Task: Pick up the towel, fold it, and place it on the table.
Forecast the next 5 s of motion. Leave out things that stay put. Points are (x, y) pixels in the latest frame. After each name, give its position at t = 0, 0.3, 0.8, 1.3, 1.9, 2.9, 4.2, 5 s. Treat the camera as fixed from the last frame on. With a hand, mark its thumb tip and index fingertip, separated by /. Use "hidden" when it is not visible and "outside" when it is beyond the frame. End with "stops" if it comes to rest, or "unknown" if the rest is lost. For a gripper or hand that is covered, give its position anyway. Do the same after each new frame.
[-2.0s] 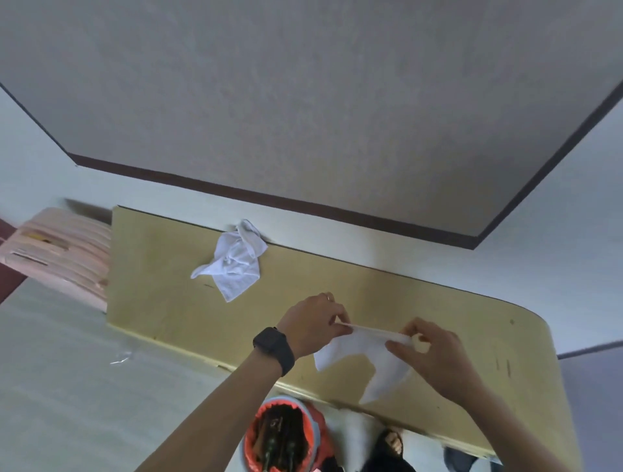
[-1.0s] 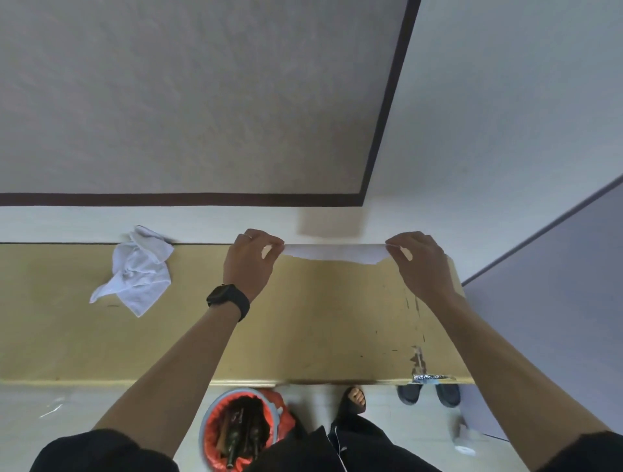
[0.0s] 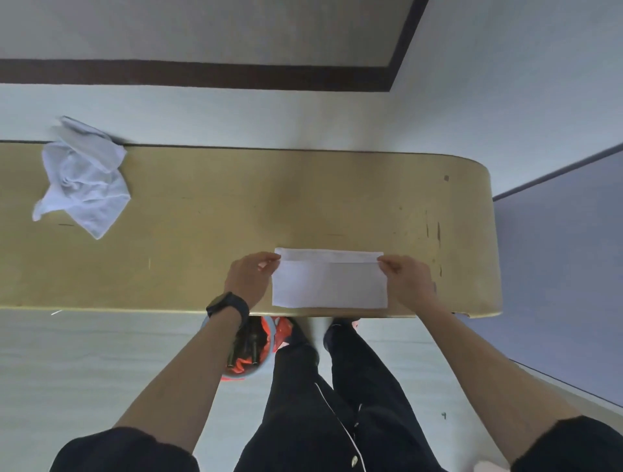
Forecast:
small white towel: (329, 279) (330, 277) (329, 275) (335, 275) (328, 241) (329, 259) (330, 241) (332, 237)
left hand: (276, 260)/(279, 259) (279, 248)/(282, 247) (280, 248)/(283, 248) (285, 265)/(283, 255) (298, 297)/(307, 280) (301, 334)/(307, 310) (312, 222)/(312, 222) (313, 210)/(311, 210)
right hand: (386, 262)/(380, 258) (383, 252)/(378, 249) (383, 257)/(381, 255) (381, 254)/(385, 248) (339, 225)/(344, 214) (345, 325)/(348, 304) (355, 227)/(353, 227) (356, 215)/(361, 219)

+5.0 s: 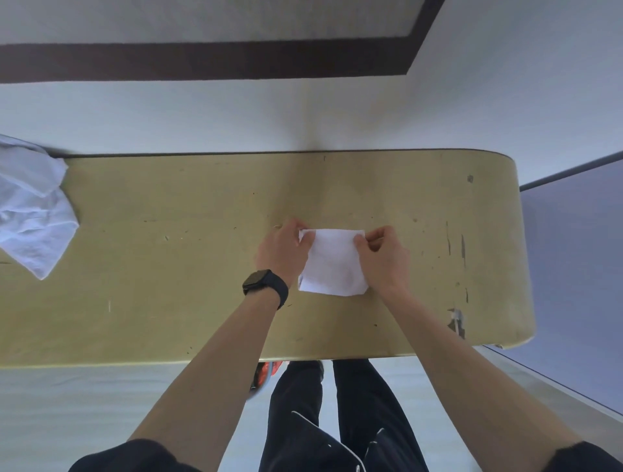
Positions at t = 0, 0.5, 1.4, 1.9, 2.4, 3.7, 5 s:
small white towel: (333, 262) (334, 259) (330, 261) (331, 279) (339, 293) hidden hidden
left hand: (308, 230)/(305, 228) (349, 269)/(348, 248) (321, 271)/(314, 235) (312, 307)/(308, 290) (319, 269)/(297, 262) unknown
right hand: (362, 234)/(368, 238) (358, 293)/(367, 280) (347, 268)/(356, 235) (356, 282)/(338, 251) (362, 291)/(383, 288) unknown

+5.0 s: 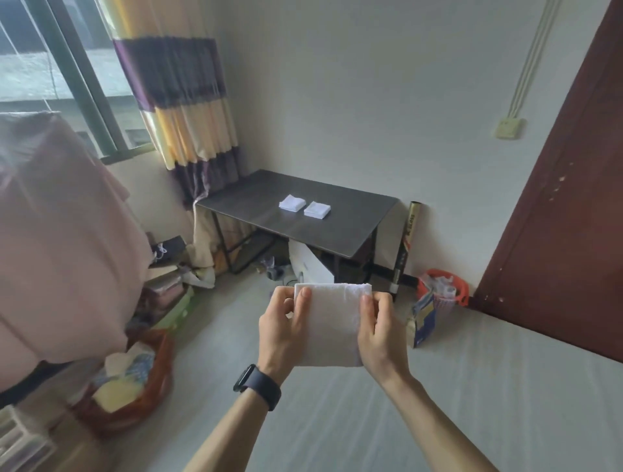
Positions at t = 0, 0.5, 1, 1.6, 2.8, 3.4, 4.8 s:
small white towel: (332, 324) (274, 236) (272, 209) (292, 193) (312, 188) stops
left hand: (305, 289)/(304, 303) (269, 240)/(271, 245) (269, 221)/(271, 224) (289, 210)/(288, 213) (311, 203)/(311, 204) (312, 201)/(311, 200) (338, 203)/(345, 202)
right hand: (366, 296)/(362, 311) (298, 241)/(301, 246) (292, 229)/(294, 227) (305, 216)/(305, 211) (324, 205)/(326, 206) (325, 205)/(328, 205) (344, 209)/(351, 209)

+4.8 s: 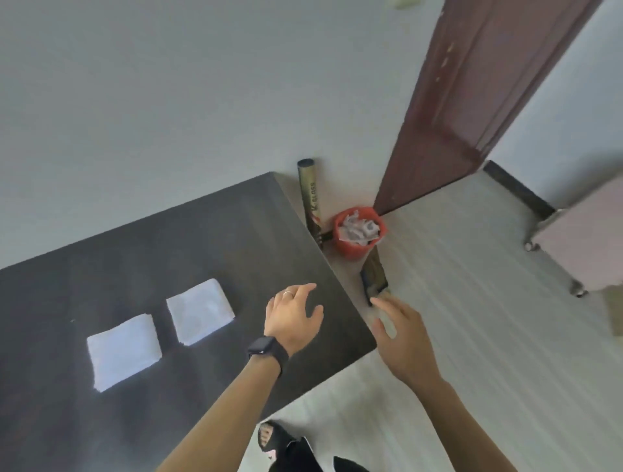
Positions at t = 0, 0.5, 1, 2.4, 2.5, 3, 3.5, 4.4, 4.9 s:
left hand: (320, 304)/(314, 283) outside outside outside outside outside outside outside outside
right hand: (372, 318)/(371, 299) outside outside outside outside outside outside outside outside

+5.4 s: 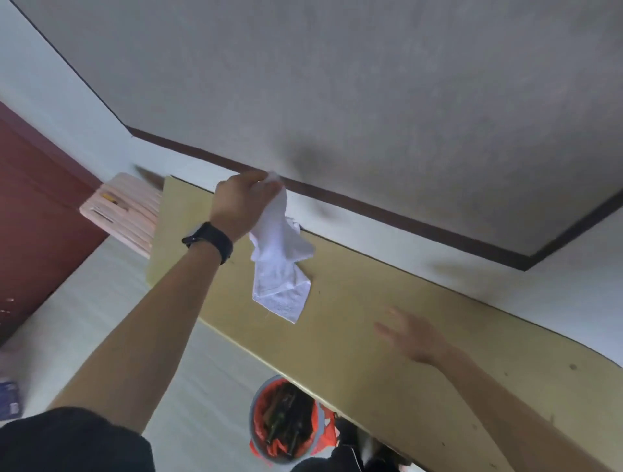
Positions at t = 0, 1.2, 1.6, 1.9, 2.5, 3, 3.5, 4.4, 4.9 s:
small white towel with tag: (270, 222) (472, 334) (456, 370) (460, 348) (445, 359) (433, 391) (431, 385) (430, 384) (421, 355)
left hand: (275, 182)/(269, 196) (405, 287)/(403, 290) (396, 335)/(396, 337) (409, 285)/(408, 286) (381, 369)/(384, 367) (385, 362)/(385, 362) (385, 339)/(388, 340) (403, 379)/(395, 355) (407, 329)/(434, 315)
right hand: (373, 325)/(384, 306) (555, 330)/(544, 330) (538, 390)/(533, 389) (561, 342)/(550, 339) (498, 423)/(490, 427) (492, 412)/(487, 411) (485, 380)/(483, 377) (457, 400)/(466, 384) (436, 405)/(439, 405)

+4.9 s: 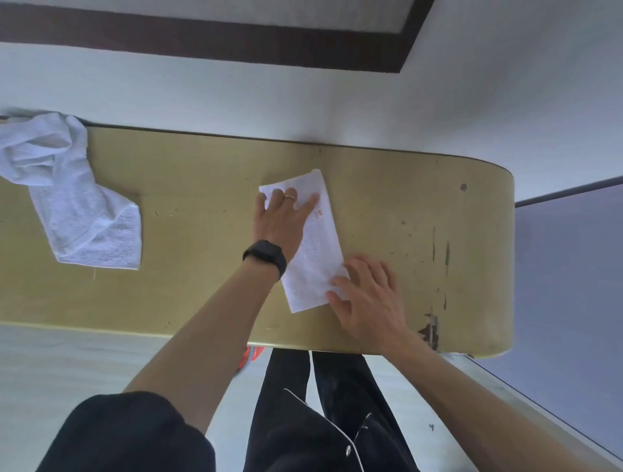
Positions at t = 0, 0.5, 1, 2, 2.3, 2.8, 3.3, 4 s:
small white towel with tag: (308, 243) (308, 257) (322, 286) (320, 257) (320, 254) (328, 251) (333, 253) (336, 253)
left hand: (285, 218)/(314, 187) (306, 346)/(297, 316) (278, 356)/(296, 346) (291, 221)/(299, 219) (295, 214)/(302, 215) (303, 212)/(307, 217) (310, 232)/(307, 219) (324, 253)/(322, 222)
right hand: (335, 291)/(341, 286) (329, 354)/(333, 309) (344, 350)/(338, 344) (351, 229)/(347, 230) (358, 224)/(352, 230) (366, 221)/(360, 225) (360, 240)/(361, 227) (346, 262)/(360, 228)

